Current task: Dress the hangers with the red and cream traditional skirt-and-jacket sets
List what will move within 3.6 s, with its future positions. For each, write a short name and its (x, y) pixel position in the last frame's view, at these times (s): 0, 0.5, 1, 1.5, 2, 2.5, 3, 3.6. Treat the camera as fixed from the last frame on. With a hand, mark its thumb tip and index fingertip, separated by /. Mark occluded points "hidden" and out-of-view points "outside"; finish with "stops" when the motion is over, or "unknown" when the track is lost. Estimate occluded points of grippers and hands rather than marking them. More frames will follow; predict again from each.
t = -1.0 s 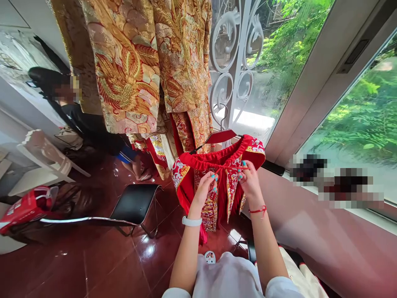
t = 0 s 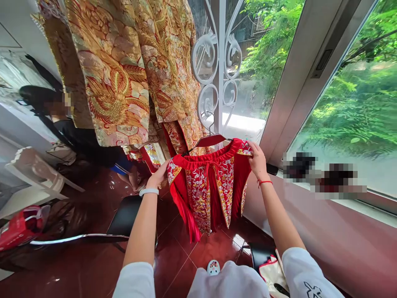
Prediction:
left hand: (173, 156)/(174, 162) (168, 154)/(163, 155) (169, 161)/(172, 159) (174, 158)/(173, 156) (175, 157)/(176, 157) (174, 161)/(174, 158) (179, 167)/(173, 156) (179, 165)/(173, 152)
right hand: (250, 157)/(246, 141) (251, 154)/(241, 147) (236, 159)/(237, 145) (240, 146)/(239, 151) (245, 148)/(240, 150) (248, 149)/(245, 150) (238, 155)/(241, 145) (245, 152)/(236, 146)

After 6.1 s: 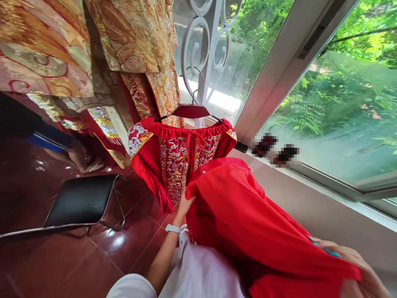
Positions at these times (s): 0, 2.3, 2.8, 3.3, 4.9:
red embroidered skirt: (183, 157) (182, 171) (183, 170) (192, 162) (210, 180)
red embroidered jacket: (254, 228) (109, 188) (131, 203) (125, 194) (134, 185)
left hand: (197, 195)/(192, 184) (125, 121)/(130, 130) (141, 146)/(142, 137) (121, 109)/(125, 112) (125, 136)/(124, 136)
right hand: (324, 267)/(325, 251) (180, 142)/(174, 141) (196, 128)/(198, 118) (217, 118)/(215, 124) unknown

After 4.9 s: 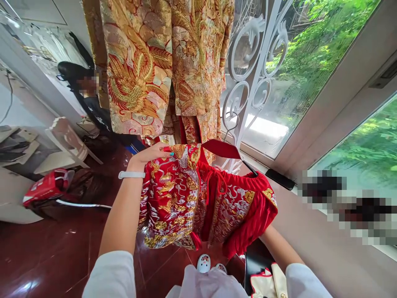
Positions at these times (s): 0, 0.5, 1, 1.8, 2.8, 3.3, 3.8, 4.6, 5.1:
red embroidered skirt: (230, 207) (230, 207) (230, 207) (230, 207) (230, 207) (224, 184) (218, 181) stops
red embroidered jacket: (172, 197) (167, 196) (188, 187) (201, 186) (207, 177) (211, 182) (218, 183) (213, 183) (220, 182)
left hand: (175, 157)/(175, 156) (171, 154)/(171, 151) (185, 162)/(186, 157) unknown

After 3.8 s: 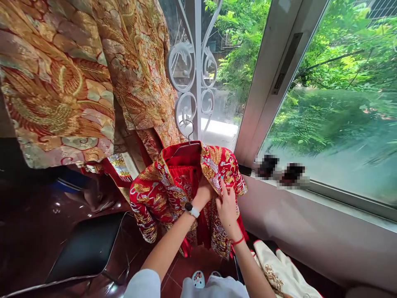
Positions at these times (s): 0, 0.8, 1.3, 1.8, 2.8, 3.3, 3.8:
red embroidered jacket: (192, 190) (187, 191) (194, 189) (191, 189) (200, 185) (202, 191) (203, 195)
left hand: (217, 186)/(219, 182) (180, 195)/(173, 183) (192, 197)/(185, 182) (137, 172)/(137, 181) (182, 231)/(180, 232) (200, 247)/(198, 246) (200, 256)/(202, 258)
right hand: (221, 198)/(222, 179) (207, 201)/(210, 181) (205, 203)/(202, 185) (229, 155)/(227, 152) (218, 211)/(218, 215) (213, 236)/(211, 232) (216, 270)/(218, 269)

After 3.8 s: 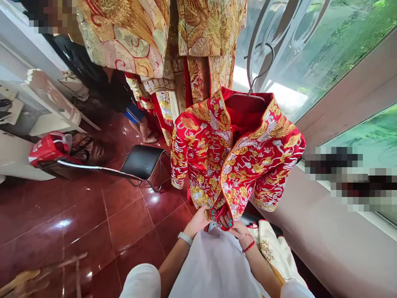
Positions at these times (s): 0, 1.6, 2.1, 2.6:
right hand: (223, 224)/(224, 223) (219, 217)/(218, 214) (219, 213)/(219, 206) (221, 211)/(220, 203)

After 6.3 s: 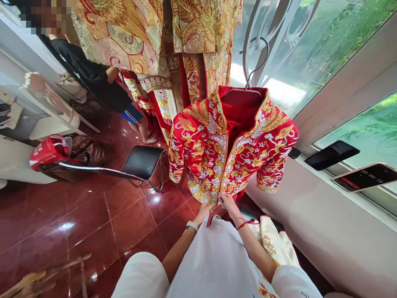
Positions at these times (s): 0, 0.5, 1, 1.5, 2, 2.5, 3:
red embroidered jacket: (228, 151) (227, 150) (227, 150) (227, 150) (227, 148) (228, 146) (229, 143)
right hand: (219, 196)/(222, 200) (216, 198)/(220, 203) (218, 188)/(222, 194) (222, 177)/(225, 183) (224, 165)/(227, 172) (230, 140)/(232, 148) (274, 123)/(269, 127)

